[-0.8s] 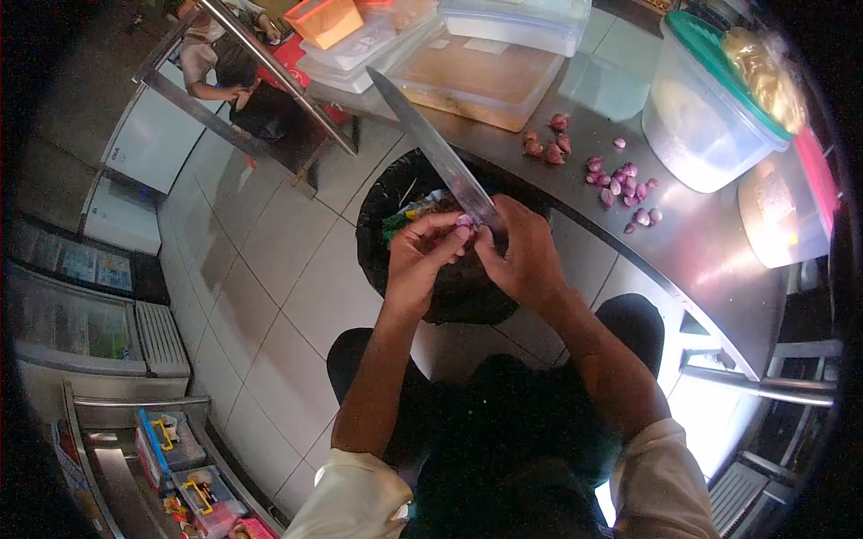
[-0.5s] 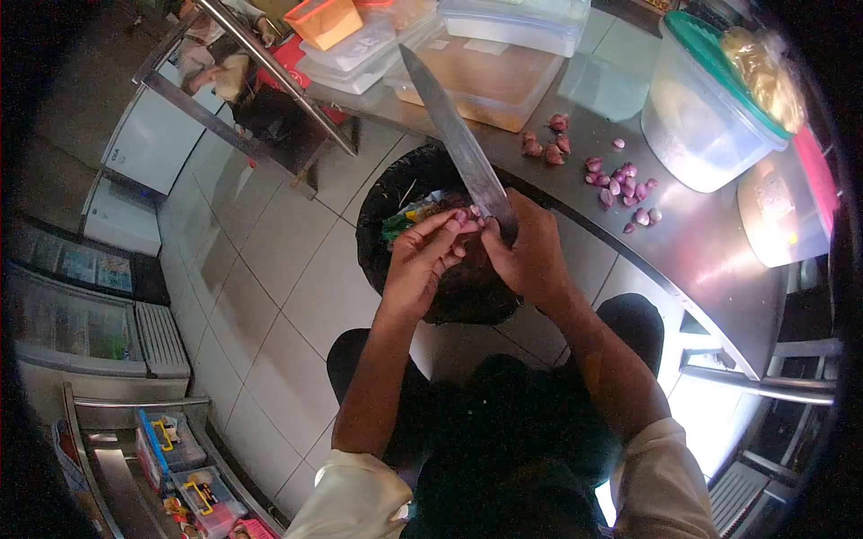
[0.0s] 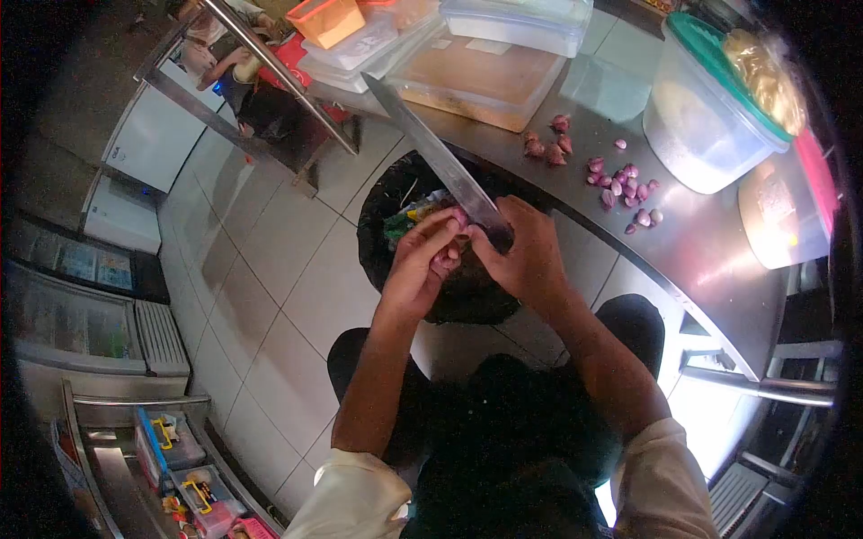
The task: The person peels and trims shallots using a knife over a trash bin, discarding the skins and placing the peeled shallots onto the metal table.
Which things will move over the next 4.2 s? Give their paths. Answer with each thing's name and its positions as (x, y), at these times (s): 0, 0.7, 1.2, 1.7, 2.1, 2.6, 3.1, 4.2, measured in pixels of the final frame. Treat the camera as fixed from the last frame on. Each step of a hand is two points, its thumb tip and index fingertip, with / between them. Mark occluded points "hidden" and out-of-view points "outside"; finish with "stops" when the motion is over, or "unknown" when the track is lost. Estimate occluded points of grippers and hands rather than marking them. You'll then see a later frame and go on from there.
large kitchen knife: (434, 152) (426, 172) (432, 147) (427, 172) (420, 179) (447, 153) (426, 166) (460, 151)

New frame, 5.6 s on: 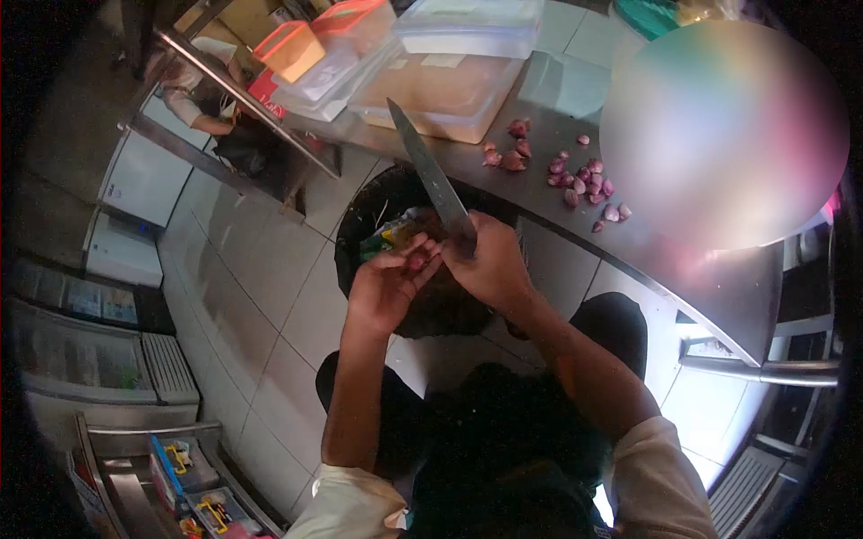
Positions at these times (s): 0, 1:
large kitchen knife: (430, 172) (382, 186)
small purple shallot: (434, 249) (414, 249)
right hand: (448, 240)/(458, 227) (430, 253)/(429, 228)

